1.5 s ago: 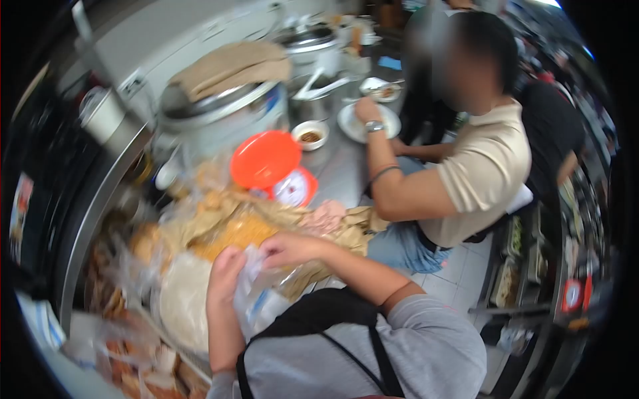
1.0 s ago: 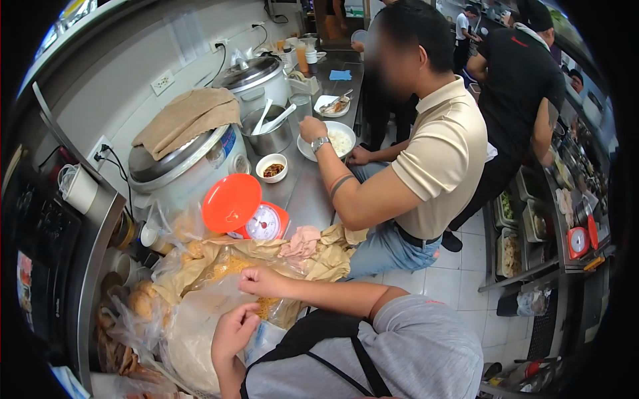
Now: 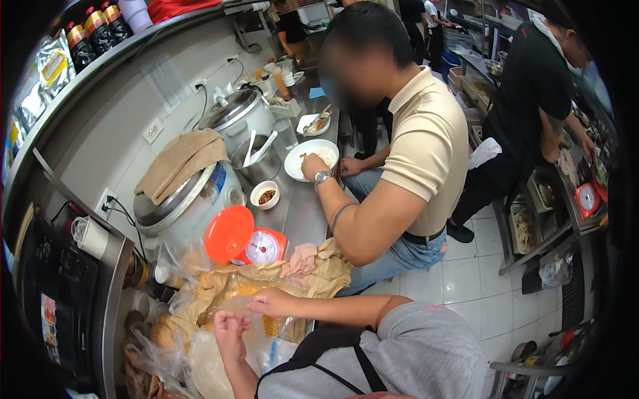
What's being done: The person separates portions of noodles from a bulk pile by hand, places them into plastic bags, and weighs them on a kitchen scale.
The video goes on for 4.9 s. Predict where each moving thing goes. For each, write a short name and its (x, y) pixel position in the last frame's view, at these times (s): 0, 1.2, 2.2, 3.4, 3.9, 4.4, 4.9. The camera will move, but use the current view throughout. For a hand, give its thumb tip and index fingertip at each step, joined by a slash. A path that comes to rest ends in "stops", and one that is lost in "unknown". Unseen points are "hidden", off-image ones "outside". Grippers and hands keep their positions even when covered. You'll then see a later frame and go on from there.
clear plastic bag: (238, 317) (248, 297) (215, 274) (146, 236) (188, 182) (230, 223) (228, 217)
portion of yellow noodles: hidden hidden (177, 297) (120, 279) (163, 211) (214, 238) (213, 240)
left hand: (237, 315)/(233, 314) (285, 319)/(285, 314) (246, 337)/(235, 329) (235, 303)/(239, 300) (248, 321)/(247, 312) (247, 318)/(248, 314) (244, 311)/(247, 307)
right hand: (248, 311)/(263, 308) (239, 298)/(235, 287) (198, 275)/(187, 268) (138, 262)/(126, 242) (166, 191)/(160, 183) (225, 234)/(218, 228) (220, 223)/(215, 218)

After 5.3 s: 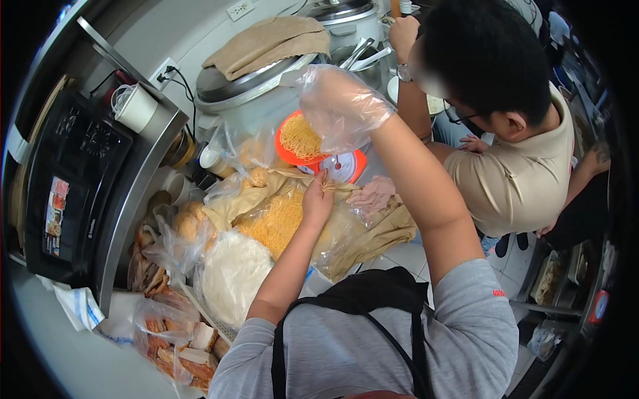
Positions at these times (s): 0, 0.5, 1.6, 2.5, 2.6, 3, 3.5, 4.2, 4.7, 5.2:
clear plastic bag: (341, 106) (346, 127) (359, 101) (321, 144) (321, 144) (314, 134) (319, 141) (300, 133) (278, 218) (279, 230)
portion of yellow noodles: (301, 137) (301, 137) (301, 137) (307, 137) (311, 137) (296, 131) (298, 130) (302, 128) (276, 226) (273, 231)
left hand: (330, 183)/(327, 174) (304, 243)/(304, 243) (274, 217)/(271, 214) (288, 118)/(298, 119) (304, 126)/(291, 121) (328, 166)/(339, 135) (307, 124)/(302, 124) (271, 144)/(274, 148) (263, 210)/(262, 203) (259, 213)/(256, 214)
right hand: (315, 111)/(310, 100) (307, 115)/(294, 98) (322, 97)/(311, 76) (304, 147)/(302, 134) (303, 148)/(300, 135) (297, 144)/(296, 133) (302, 143)/(300, 139) (314, 120)/(315, 104) (297, 208)/(283, 224) (291, 227)/(295, 212)

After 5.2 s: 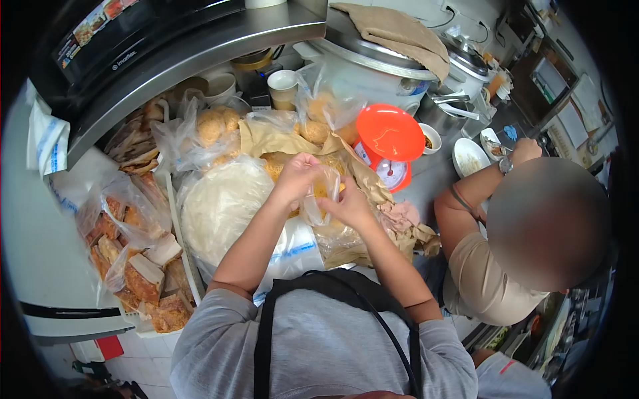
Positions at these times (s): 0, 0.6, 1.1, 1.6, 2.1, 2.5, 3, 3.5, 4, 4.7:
clear plastic bag: (321, 194) (330, 197) (322, 199) (331, 199) (327, 197) (321, 200) (339, 193) (309, 148) (317, 109) (326, 141)
portion of yellow noodles: (321, 192) (331, 206) (323, 212) (329, 211) (328, 206) (322, 211) (337, 203) (318, 165) (320, 127) (319, 143)
left hand: (322, 166)/(318, 165) (318, 203)/(302, 179) (308, 173)/(311, 173) (324, 192)/(328, 190) (314, 211)/(311, 204) (304, 180)/(304, 184) (320, 211)/(320, 179) (299, 142)/(300, 138) (316, 119)/(310, 118) (258, 203)/(248, 192)
right hand: (330, 197)/(338, 186) (349, 171)/(345, 165) (339, 167)/(340, 166) (343, 170)/(341, 174) (353, 166)/(350, 171) (344, 172)/(342, 178) (367, 169)/(365, 174) (347, 185)/(350, 164) (390, 223)/(389, 205) (301, 245)/(296, 238)

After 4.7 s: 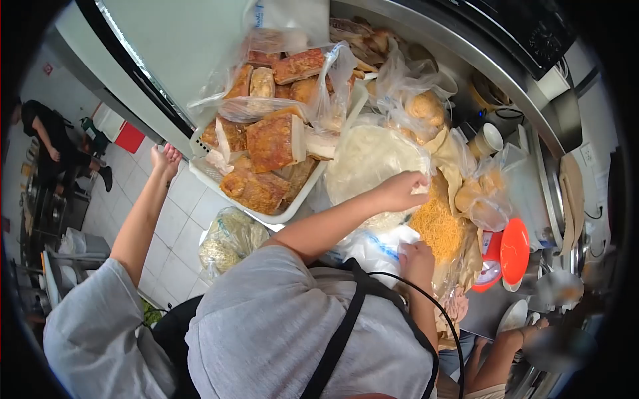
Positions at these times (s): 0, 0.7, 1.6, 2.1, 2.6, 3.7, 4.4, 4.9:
clear plastic bag: hidden (407, 254) (415, 254) (410, 260) (436, 259) (446, 241) (458, 271) (446, 248)
plastic and brown paper noodle wrapping: (446, 234) (446, 234) (446, 234) (446, 234) (446, 234) (446, 234) (446, 234) (460, 225)
left hand: (425, 200)/(422, 184) (416, 254)/(420, 241) (103, 70)/(76, 89) (111, 54)/(79, 73) (435, 218)/(440, 206) (446, 279)/(445, 276) (448, 258)/(443, 258) (483, 169)/(479, 179)
right hand: (402, 254)/(405, 247) (421, 251)/(420, 250) (432, 259)/(434, 253) (432, 265)/(432, 264) (463, 256)/(463, 260) (439, 273)/(435, 269) (461, 250)/(470, 243) (443, 230)/(445, 228)

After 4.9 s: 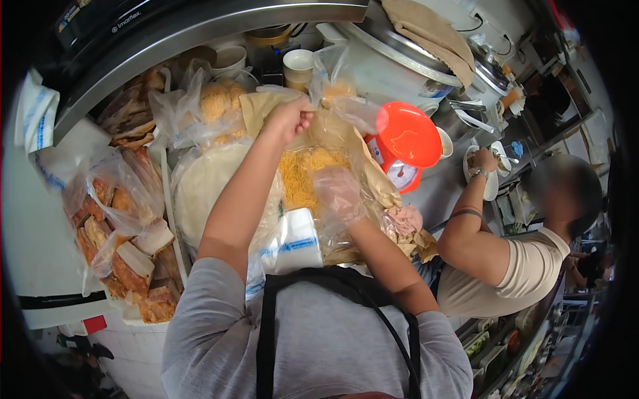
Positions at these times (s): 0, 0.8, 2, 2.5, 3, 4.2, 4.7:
clear plastic bag: (337, 197) (334, 201) (421, 158) (413, 189) (391, 142) (450, 157) (390, 132)
portion of yellow noodles: hidden (321, 166) (364, 154) (322, 161) (338, 121) (338, 124) (353, 105)
plastic and brown paper noodle wrapping: (327, 170) (329, 190) stops
left hand: (305, 102)/(310, 113) (304, 184)/(299, 170) (335, 190)/(342, 168) (293, 105)/(295, 99) (360, 78)/(365, 71) (354, 56)/(343, 53) (438, 7)/(434, 13)
right hand: (320, 186)/(321, 182) (321, 185)/(322, 183) (397, 128)/(393, 101) (388, 162)/(384, 149) (344, 140)/(348, 93) (423, 131)/(410, 107) (349, 102)/(360, 79)

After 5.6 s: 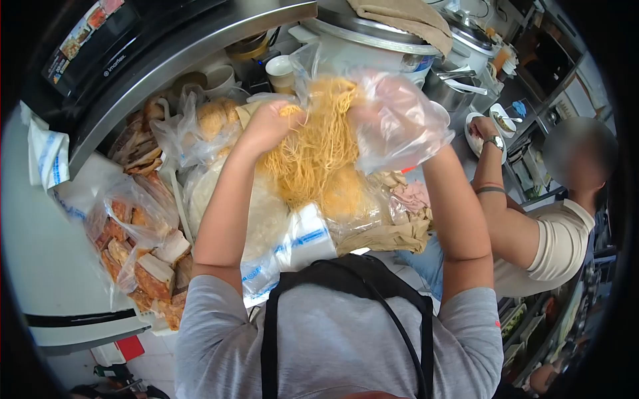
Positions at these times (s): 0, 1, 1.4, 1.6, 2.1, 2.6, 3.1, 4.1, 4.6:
clear plastic bag: (399, 122) hidden hidden hidden (423, 100) (424, 101) (483, 154) (406, 200) (401, 202)
portion of yellow noodles: (319, 135) (364, 49) (390, 33) (424, 40) (388, 110) (387, 112) (401, 114) stops
left hand: (309, 114)/(306, 110) (331, 174)/(332, 161) (319, 183)/(317, 168) (319, 185)/(318, 168) (319, 185)/(317, 166) (357, 163)/(352, 142) (404, 156)/(402, 155) (326, 167)/(322, 167) (344, 147)/(350, 138)

